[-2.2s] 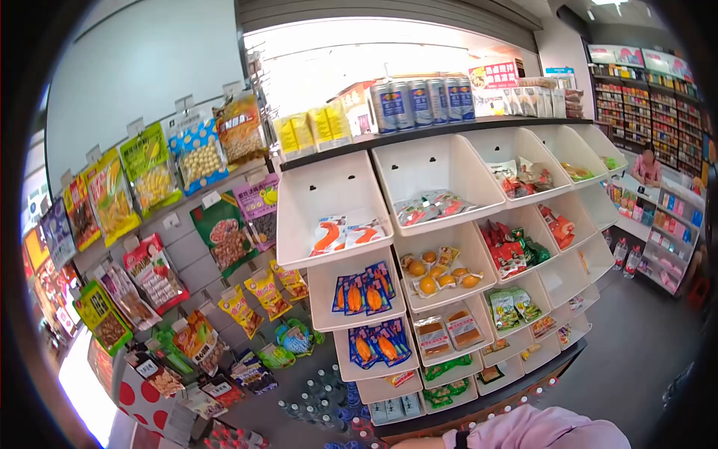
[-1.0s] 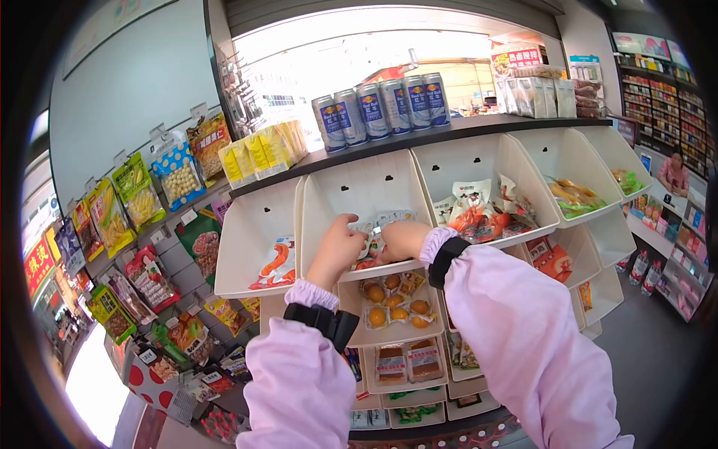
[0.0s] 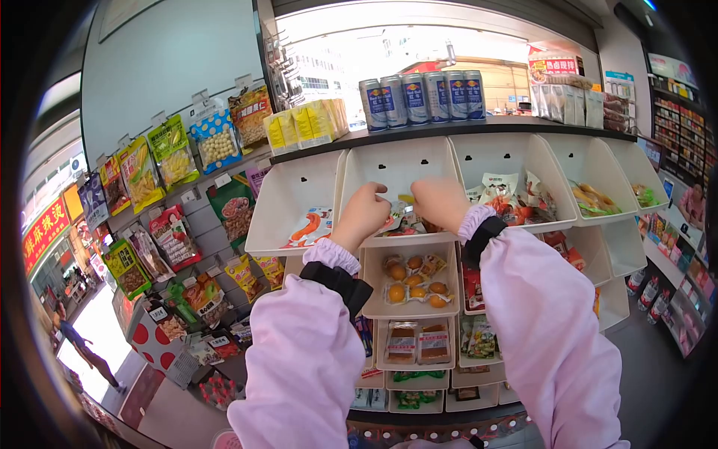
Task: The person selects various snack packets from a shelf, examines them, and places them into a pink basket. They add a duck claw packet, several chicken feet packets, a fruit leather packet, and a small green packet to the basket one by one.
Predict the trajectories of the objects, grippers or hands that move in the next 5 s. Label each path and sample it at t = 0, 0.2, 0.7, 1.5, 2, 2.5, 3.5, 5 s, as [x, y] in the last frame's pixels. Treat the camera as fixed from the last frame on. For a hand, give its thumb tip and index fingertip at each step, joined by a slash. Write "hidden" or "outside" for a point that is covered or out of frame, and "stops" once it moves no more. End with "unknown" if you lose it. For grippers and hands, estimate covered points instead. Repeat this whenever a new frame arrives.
white duck claw packet: [404, 216] [428, 200] [406, 261] outside outside stops
white and orange chicken feet packet: [522, 201] [522, 201] [522, 201] [522, 201] [522, 201] [522, 201] [522, 201] [510, 182]
left hand: [386, 203]/[386, 193] [392, 179]/[406, 201] [397, 294]/[397, 263] outside outside outside unknown
right hand: [419, 204]/[420, 199] [423, 176]/[427, 175] [427, 330]/[426, 315] outside outside outside unknown

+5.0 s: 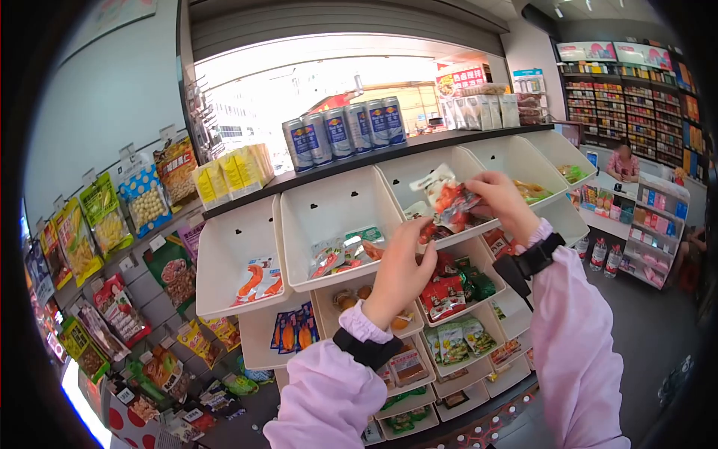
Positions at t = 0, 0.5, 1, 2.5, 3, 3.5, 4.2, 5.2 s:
white and orange chicken feet packet: [445, 194] [393, 336] outside hidden hidden hidden hidden hidden
white and orange chicken feet packet: [471, 202] [471, 202] [471, 202] [471, 202] [471, 202] [474, 199] [474, 235] outside
left hand: [432, 243]/[427, 218] [399, 378]/[382, 353] outside unknown
right hand: [467, 184]/[465, 188] [435, 360]/[436, 353] outside unknown

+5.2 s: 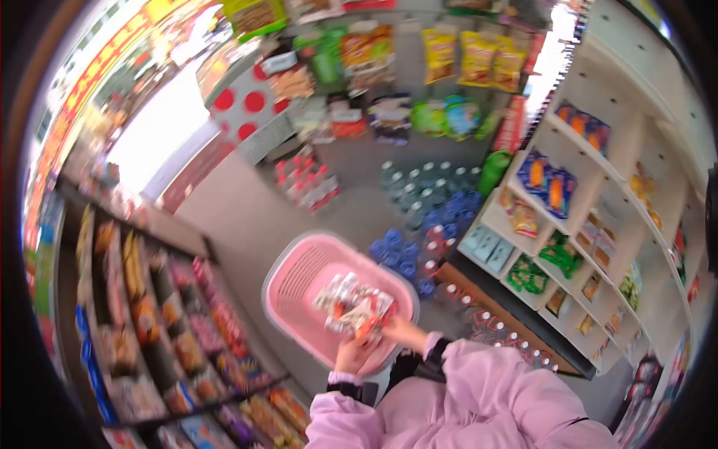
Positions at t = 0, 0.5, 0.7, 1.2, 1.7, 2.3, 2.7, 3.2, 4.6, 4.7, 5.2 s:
white and orange chicken feet packet: hidden hidden hidden hidden hidden hidden [675, 241] [408, 322] hidden hidden hidden

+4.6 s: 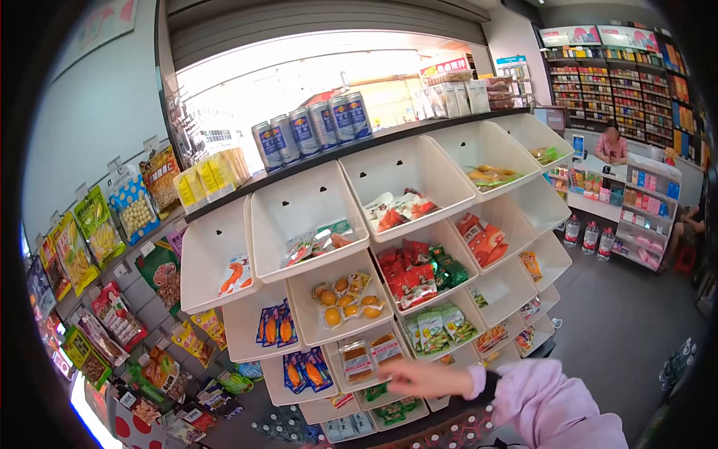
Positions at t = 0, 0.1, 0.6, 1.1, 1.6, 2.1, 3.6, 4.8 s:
white and orange chicken feet packet: [413, 205] [413, 205] [414, 206] [416, 171] [373, 236] [242, 423] hidden hidden
white and orange chicken feet packet: [385, 213] [385, 213] [385, 213] [385, 213] [385, 213] [385, 213] [385, 213] [388, 171]

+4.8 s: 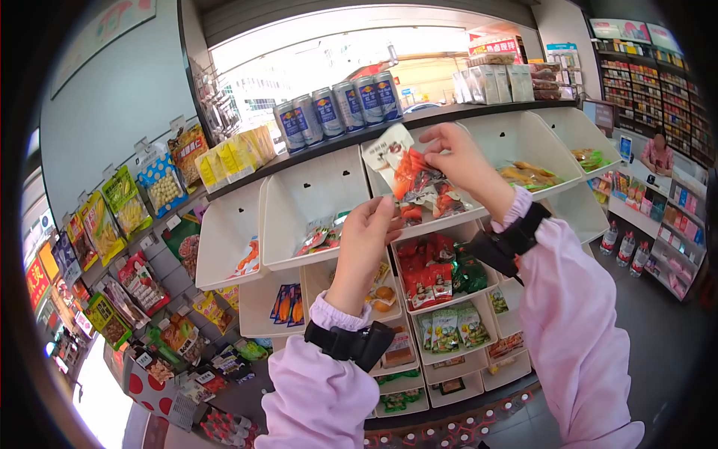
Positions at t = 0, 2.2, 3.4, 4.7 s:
white and orange chicken feet packet: [442, 203] [442, 203] [437, 199] [272, 427]
left hand: [388, 205]/[390, 200] [276, 441]/[274, 434] [424, 201]/[420, 184] [278, 448]/[274, 438]
right hand: [427, 159]/[422, 141] [365, 406]/[359, 398] [440, 218]/[454, 204] [291, 441]/[285, 432]

